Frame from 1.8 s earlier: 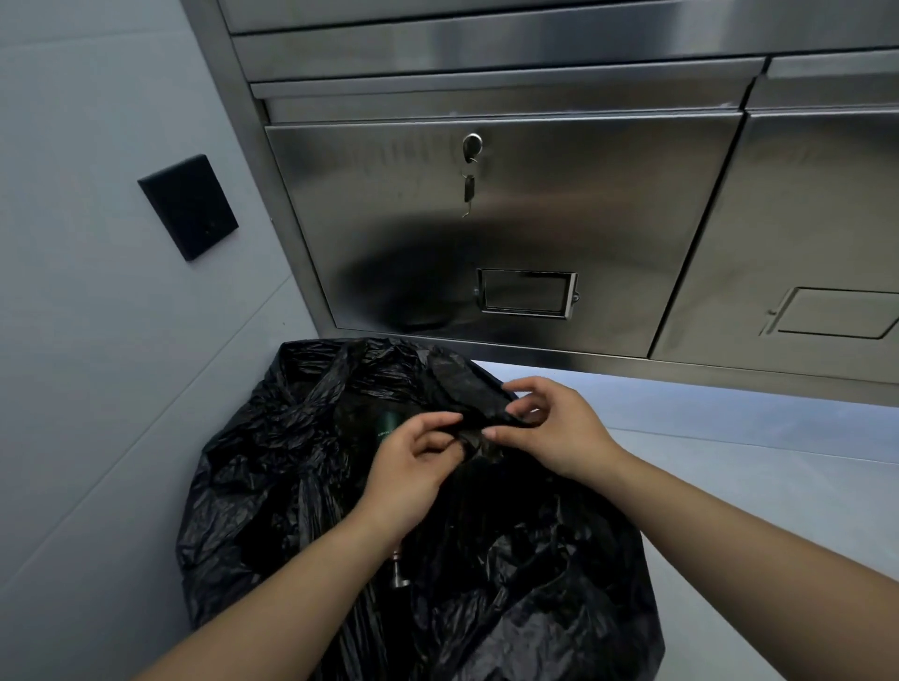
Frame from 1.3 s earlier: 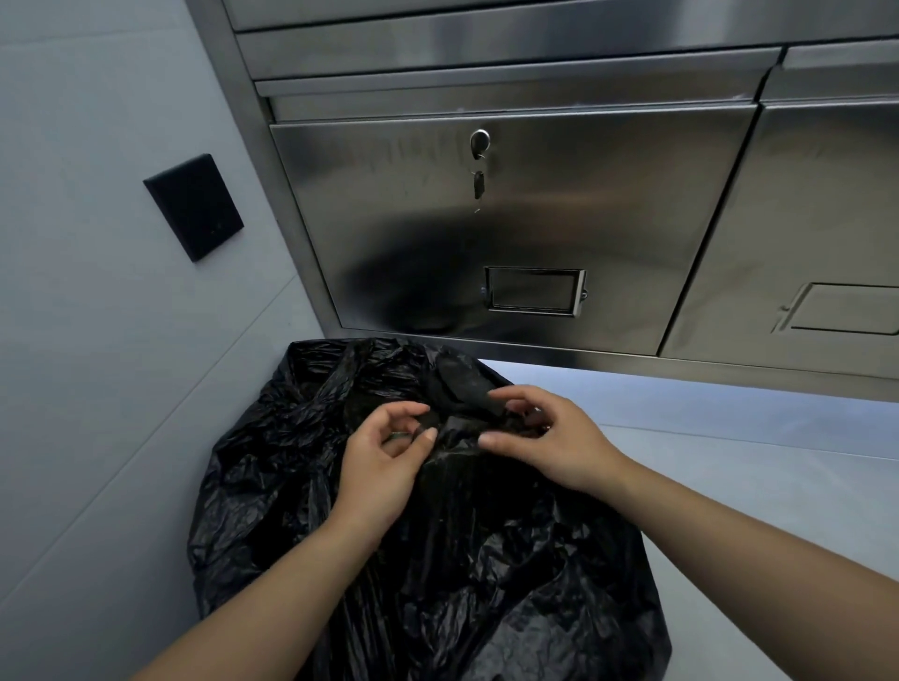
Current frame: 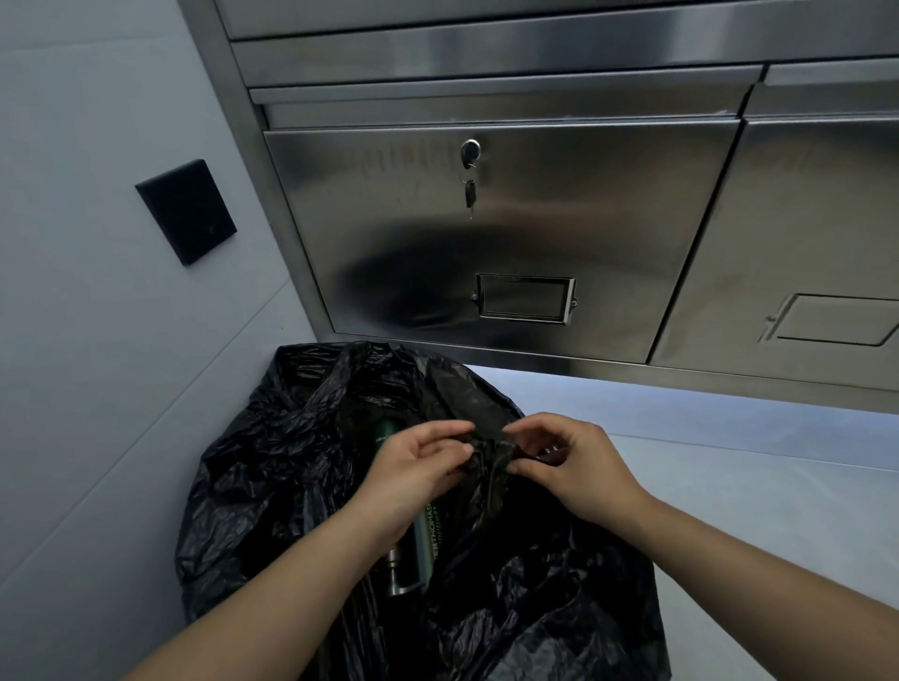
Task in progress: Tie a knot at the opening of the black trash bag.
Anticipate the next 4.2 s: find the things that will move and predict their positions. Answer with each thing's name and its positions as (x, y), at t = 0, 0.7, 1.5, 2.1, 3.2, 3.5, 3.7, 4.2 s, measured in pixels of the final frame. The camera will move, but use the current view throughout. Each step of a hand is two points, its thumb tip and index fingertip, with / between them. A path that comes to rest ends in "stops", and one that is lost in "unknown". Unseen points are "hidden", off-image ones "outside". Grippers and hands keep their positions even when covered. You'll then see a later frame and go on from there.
black trash bag: (419, 531) (420, 523) (418, 521) (411, 520) (389, 524) (388, 520) (401, 525) (406, 521)
left hand: (471, 449)/(479, 429) (407, 417)/(409, 392) (427, 418)/(440, 406) (406, 409)/(409, 397) (370, 430)/(364, 422) (371, 444)/(363, 440) (388, 467)/(383, 466) (331, 457)/(326, 437)
right hand: (500, 468)/(498, 433) (434, 467)/(435, 424) (419, 467)/(437, 389) (425, 450)/(422, 399) (369, 497)/(369, 414) (380, 474)/(378, 416) (399, 467)/(394, 444) (428, 435)/(423, 422)

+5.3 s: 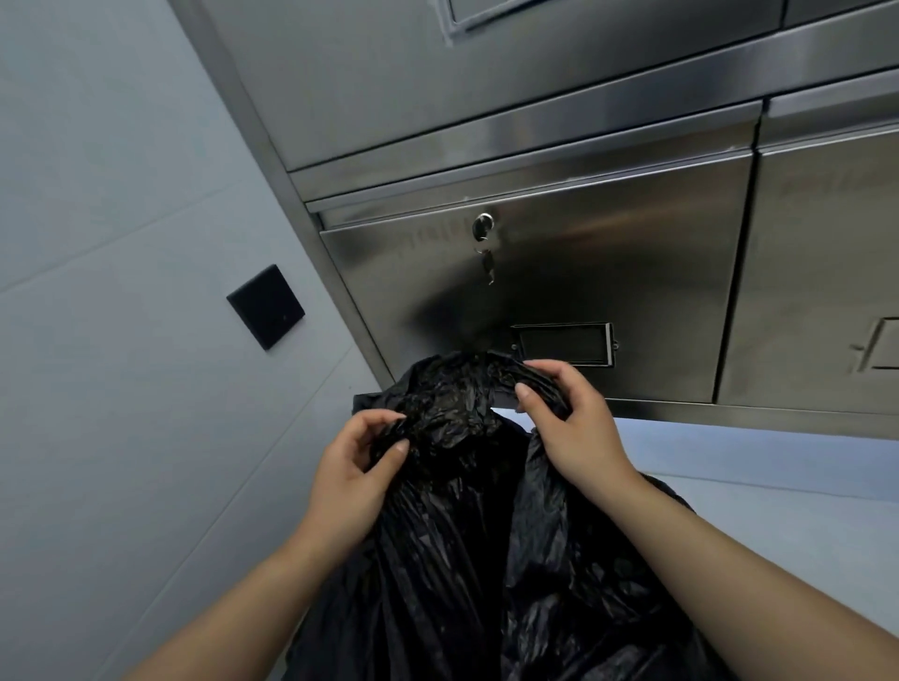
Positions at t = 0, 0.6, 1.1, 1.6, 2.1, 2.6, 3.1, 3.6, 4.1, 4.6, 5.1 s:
black trash bag: (492, 548) (463, 579) (486, 556) (460, 571) (466, 591) (453, 586) (434, 585) (436, 585) (440, 585) (441, 586) (453, 593)
left hand: (405, 443)/(407, 424) (399, 546)/(400, 526) (459, 389)/(445, 383) (398, 454)/(404, 441) (438, 486)/(456, 470) (422, 456)/(455, 465) (429, 443)/(444, 440) (424, 450)/(432, 453) (406, 433)/(429, 434) (438, 450)/(440, 440) (440, 458)/(435, 469)
right hand: (518, 388)/(518, 368) (446, 472)/(446, 443) (502, 479)/(500, 455) (505, 408)/(507, 393) (486, 427)/(495, 406) (490, 432)/(491, 424) (446, 474)/(444, 449) (449, 475)/(424, 469) (476, 452)/(455, 441) (455, 460)/(439, 455) (471, 437)/(462, 448)

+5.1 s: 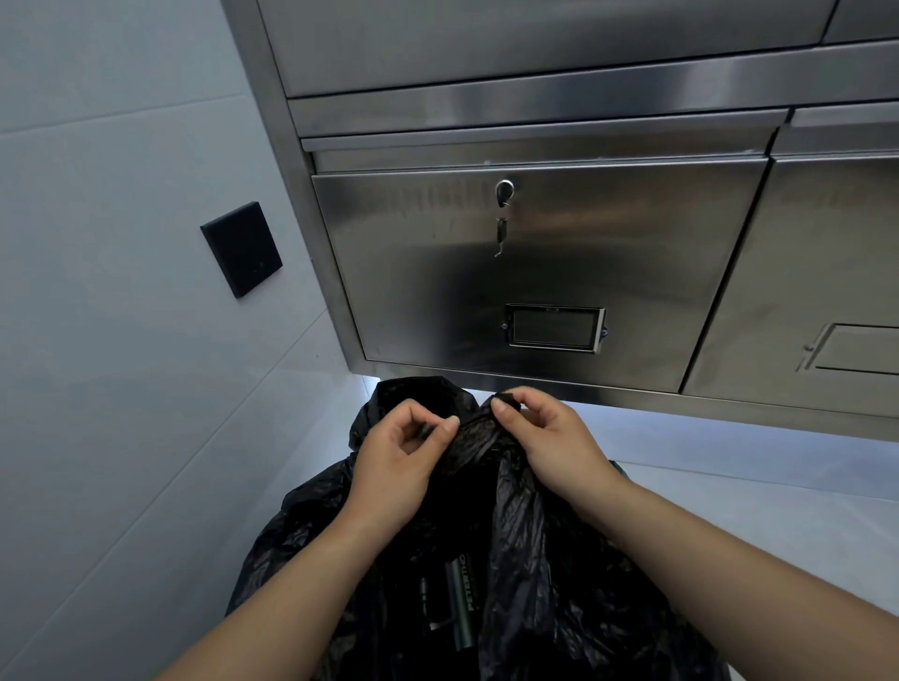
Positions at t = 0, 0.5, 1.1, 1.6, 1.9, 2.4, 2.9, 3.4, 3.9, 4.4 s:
black trash bag: (471, 562) (476, 566) (483, 569) (483, 563) (491, 565) (484, 564) (483, 562) (490, 562) (500, 557) (498, 568)
left hand: (457, 422)/(449, 434) (474, 432)/(471, 421) (479, 448)/(475, 426) (455, 421)/(467, 399) (480, 426)/(477, 402) (472, 429)/(480, 392) (464, 410)/(471, 416) (464, 417)/(482, 401) (464, 405)/(486, 398) (488, 437)/(488, 410)
right hand: (490, 403)/(481, 412) (490, 408)/(490, 370) (481, 460)/(477, 444) (481, 426)/(475, 402) (493, 411)/(478, 390) (494, 406)/(475, 391) (486, 410)/(478, 391) (482, 416)/(488, 414) (531, 392)/(533, 399) (511, 413)/(501, 400)

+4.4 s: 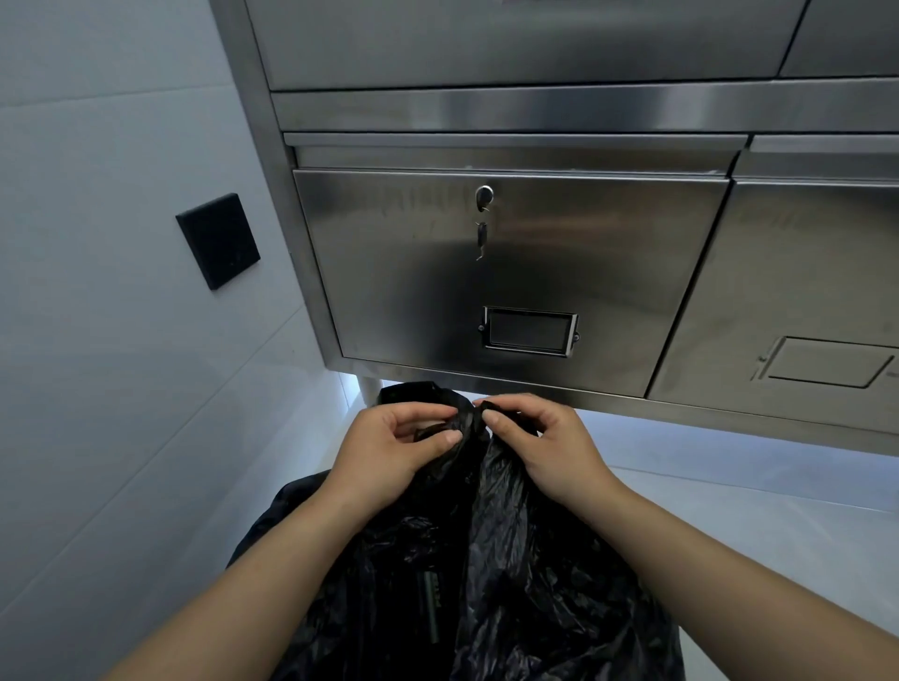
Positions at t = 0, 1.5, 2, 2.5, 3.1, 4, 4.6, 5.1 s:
black trash bag: (464, 562) (464, 579) (454, 583) (448, 577) (451, 574) (453, 574) (450, 575) (457, 539)
left hand: (459, 435)/(460, 409) (413, 410)/(419, 409) (409, 436)/(413, 432) (395, 428)/(390, 437) (406, 461)/(415, 424) (407, 467)/(422, 466) (387, 407)/(394, 405) (348, 358)/(360, 362)
right hand: (482, 412)/(473, 400) (479, 428)/(496, 429) (526, 451)/(539, 458) (517, 470)/(533, 474) (522, 490)/(517, 466) (521, 458)/(520, 455) (562, 412)/(564, 410) (589, 397)/(586, 389)

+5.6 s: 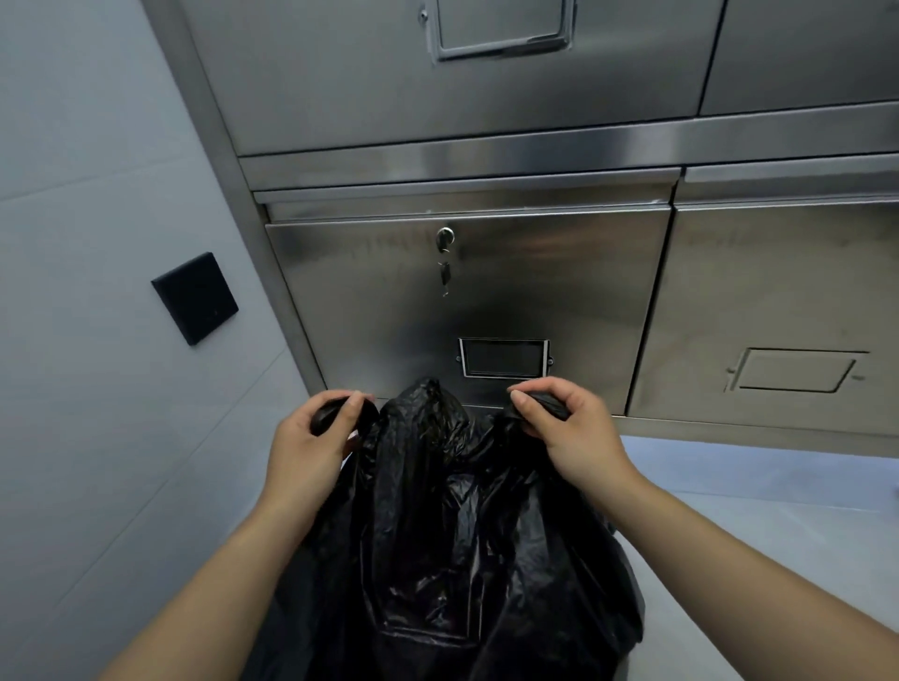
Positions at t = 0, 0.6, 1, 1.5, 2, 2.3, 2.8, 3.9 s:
black trash bag: (449, 548) (449, 536) (459, 554) (457, 567) (438, 600) (435, 600) (442, 590) (444, 610)
left hand: (356, 392)/(368, 397) (366, 379)/(379, 390) (369, 388)/(390, 396) (381, 386)/(397, 403) (337, 424)/(353, 444) (331, 399)/(351, 415) (368, 383)/(387, 401) (359, 443)/(359, 448)
right hand: (507, 397)/(506, 398) (491, 391)/(484, 383) (483, 406)/(477, 411) (477, 402)/(475, 412) (555, 407)/(552, 423) (564, 385)/(559, 399) (502, 389)/(499, 407) (560, 437)/(553, 443)

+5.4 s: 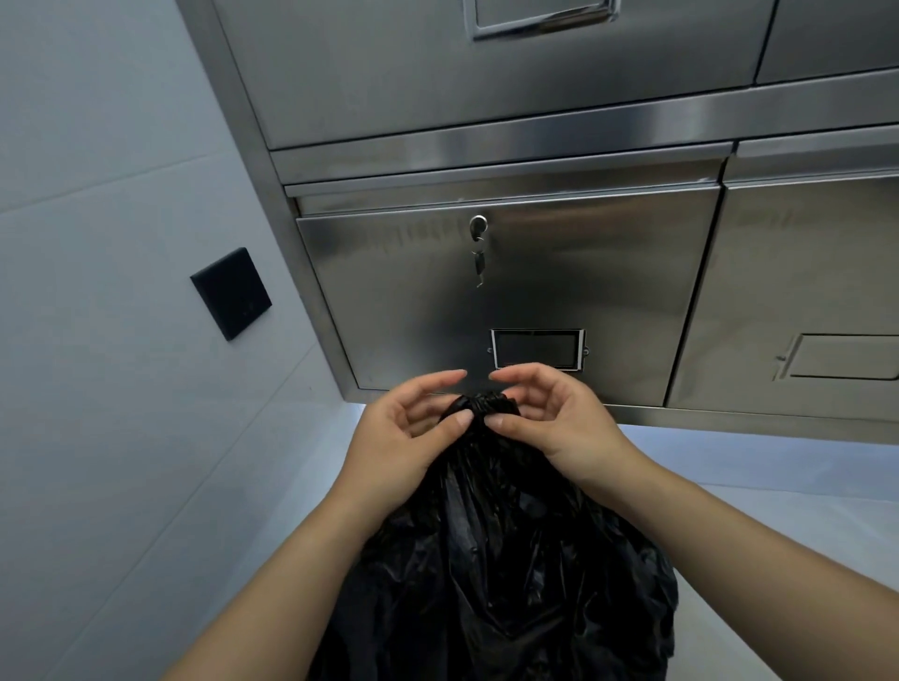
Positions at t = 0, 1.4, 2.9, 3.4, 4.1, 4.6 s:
black trash bag: (492, 562) (484, 627) outside (481, 675) (485, 663) (486, 643)
left hand: (474, 417)/(471, 373) (476, 487)/(453, 432) (479, 572)/(459, 519) (463, 551)/(450, 505) (466, 566)/(453, 500) (460, 556)/(461, 504)
right hand: (483, 424)/(487, 380) (482, 482)/(490, 474) (469, 540)/(471, 530) (481, 529)/(450, 502) (462, 520)/(449, 499) (461, 546)/(447, 503)

